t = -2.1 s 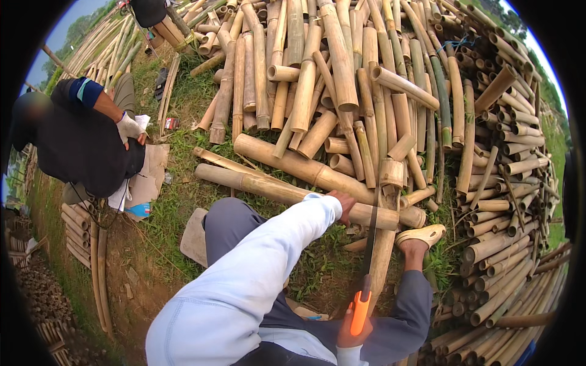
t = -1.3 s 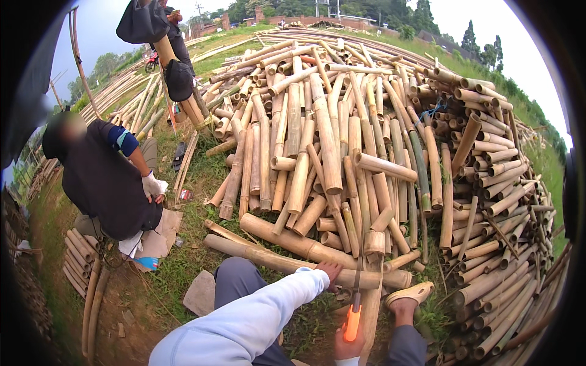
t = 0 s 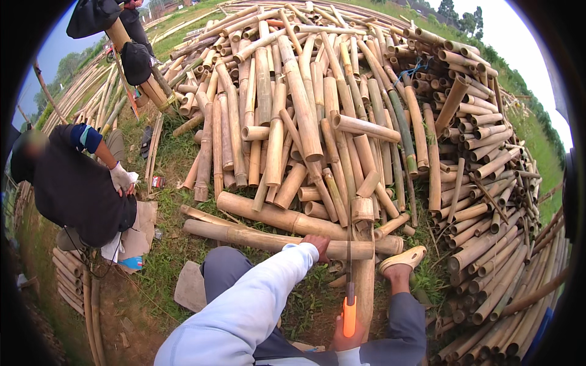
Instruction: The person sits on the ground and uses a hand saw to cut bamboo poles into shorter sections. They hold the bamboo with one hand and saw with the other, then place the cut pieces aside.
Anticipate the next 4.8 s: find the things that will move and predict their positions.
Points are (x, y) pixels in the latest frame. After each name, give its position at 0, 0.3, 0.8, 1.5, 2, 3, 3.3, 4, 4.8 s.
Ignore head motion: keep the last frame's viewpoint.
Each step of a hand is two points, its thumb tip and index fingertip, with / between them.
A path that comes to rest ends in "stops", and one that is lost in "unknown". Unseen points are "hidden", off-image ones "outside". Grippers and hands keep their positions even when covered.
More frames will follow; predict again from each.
hand saw with orange handle: (351, 291) (345, 313) (345, 317) (342, 268) (341, 265) (343, 287) (344, 278) (344, 318) (342, 270)
left hand: (327, 262)/(323, 242) (319, 263)/(315, 244) (314, 261)/(310, 242) (318, 262)/(314, 244) (316, 260)/(313, 244) (315, 261)/(314, 241) stops
right hand: (339, 317)/(342, 319) (335, 337)/(339, 333) (337, 343)/(343, 332) (332, 298)/(335, 300) (332, 296)/(334, 298) (331, 320)/(333, 319) (334, 307)/(337, 309) (332, 344)/(337, 338) (330, 305)/(333, 307)

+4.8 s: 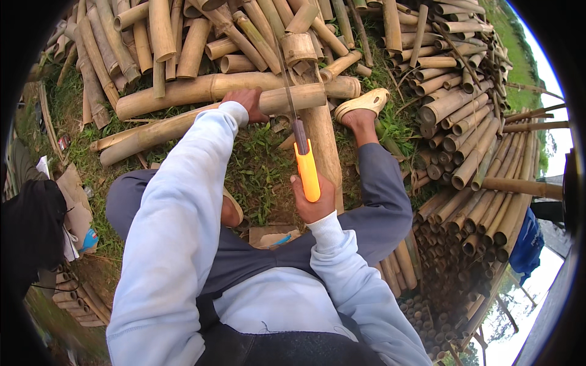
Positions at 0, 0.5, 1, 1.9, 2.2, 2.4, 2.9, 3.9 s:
hand saw with orange handle: (299, 131) (303, 145) (306, 149) (309, 150) (308, 143) (314, 177) (321, 202) (316, 155)
right hand: (295, 181)/(300, 183) (301, 197)/(305, 196) (303, 193)/(306, 191) (305, 194)/(310, 189) (307, 184)/(310, 181) (314, 219)/(317, 208) (319, 237)/(322, 224) (310, 201)/(314, 192)

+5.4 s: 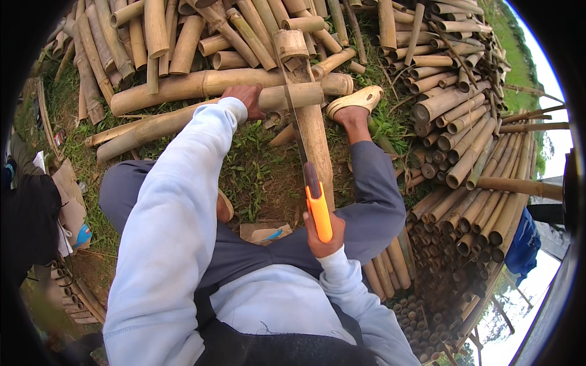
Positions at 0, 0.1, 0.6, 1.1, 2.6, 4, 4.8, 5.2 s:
hand saw with orange handle: (310, 172) (323, 219) (323, 214) (320, 215) (306, 124) (307, 142) (313, 159) (316, 184)
long grey-tan bamboo pole: (203, 111) (204, 112) (205, 113) hidden (191, 117) (203, 110) (206, 114) (203, 109)
right hand: (306, 215)/(309, 208) (316, 247)/(320, 233) (319, 250)/(322, 233) (316, 254)/(319, 237) (298, 169)/(302, 168) (301, 187)/(306, 190) (308, 205)/(312, 198) (313, 224)/(315, 217)

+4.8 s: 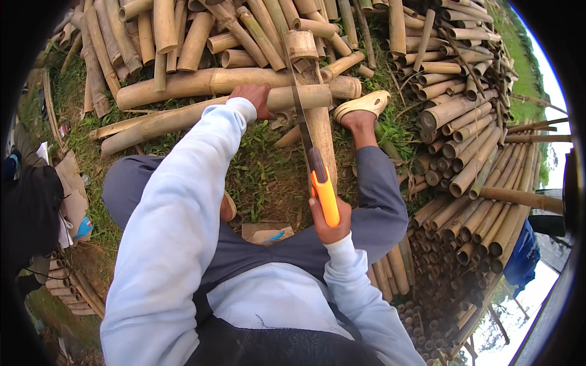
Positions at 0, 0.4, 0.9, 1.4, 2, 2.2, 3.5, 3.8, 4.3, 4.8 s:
hand saw with orange handle: (315, 157) (318, 182) (314, 155) (321, 176) (326, 207) (320, 199) (347, 247) (334, 162) (316, 133) (318, 133)
long grey-tan bamboo pole: (209, 110) (206, 105) (205, 105) (204, 97) (207, 107) (207, 102) (213, 103) (209, 100) (203, 101) (203, 112)
left hand: (270, 111)/(262, 91) (268, 108)/(259, 89) (268, 108)/(258, 88) (263, 92)/(255, 70) (273, 111)/(269, 90) (271, 106)/(270, 80) (270, 108)/(265, 89) (269, 104)/(263, 78) (262, 105)/(258, 82) (265, 116)/(265, 95)
right hand: (309, 203)/(313, 197) (314, 222)/(316, 215) (314, 200)/(317, 197) (314, 216)/(318, 214) (317, 245)/(321, 241) (310, 240)/(315, 236) (333, 288)/(338, 285) (325, 210)/(329, 201) (312, 177)/(316, 164) (313, 176)/(318, 163)

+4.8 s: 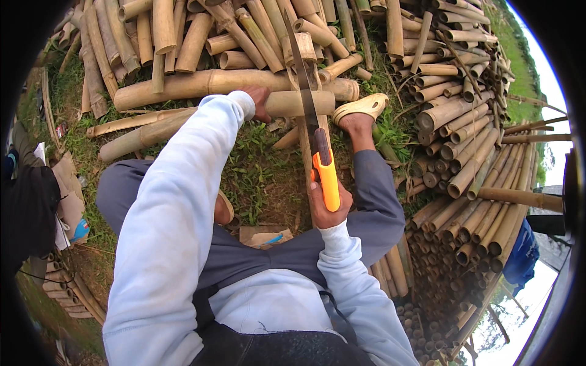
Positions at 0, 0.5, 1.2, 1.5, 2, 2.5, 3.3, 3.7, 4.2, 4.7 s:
hand saw with orange handle: (320, 139) (317, 141) (316, 140) (319, 177) (319, 166) (316, 157) (319, 198) (312, 127) (318, 207) (319, 208)
right hand: (314, 183)/(319, 170) (310, 183)/(313, 177) (307, 187)/(311, 192) (310, 214)/(313, 211) (309, 207)/(311, 206) (307, 198)/(309, 197) (311, 234)/(314, 220) (303, 165)/(305, 167) (310, 241)/(314, 226) (311, 243)/(316, 227)

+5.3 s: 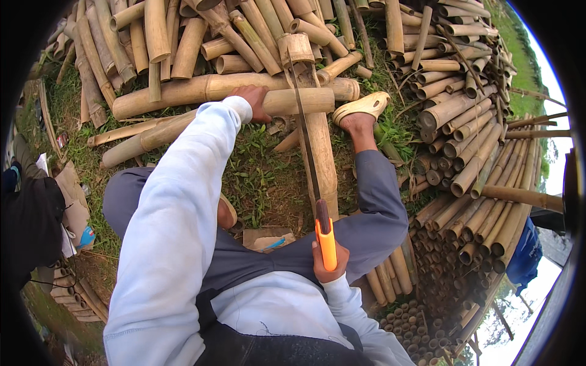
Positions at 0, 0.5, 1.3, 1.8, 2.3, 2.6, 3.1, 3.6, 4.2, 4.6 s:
hand saw with orange handle: (321, 208) (309, 133) (317, 164) (317, 170) (317, 180) (318, 139) (314, 128) (313, 134) (316, 168) (312, 139)
left hand: (267, 120)/(264, 93) (276, 95)/(258, 89) (259, 90)/(251, 98) (257, 84)/(250, 93) (256, 84)/(251, 90) (264, 92)/(255, 97) (259, 92)/(256, 97) (258, 94)/(254, 98) (257, 94)/(251, 103) (257, 88)/(252, 96)
right hand: (315, 242)/(318, 231) (302, 176)/(304, 173) (308, 207)/(312, 210) (309, 209)/(312, 208) (310, 220)/(314, 214) (310, 183)/(316, 193) (311, 171)/(315, 177) (308, 179)/(310, 180) (308, 212)/(313, 214) (305, 188)/(311, 192)

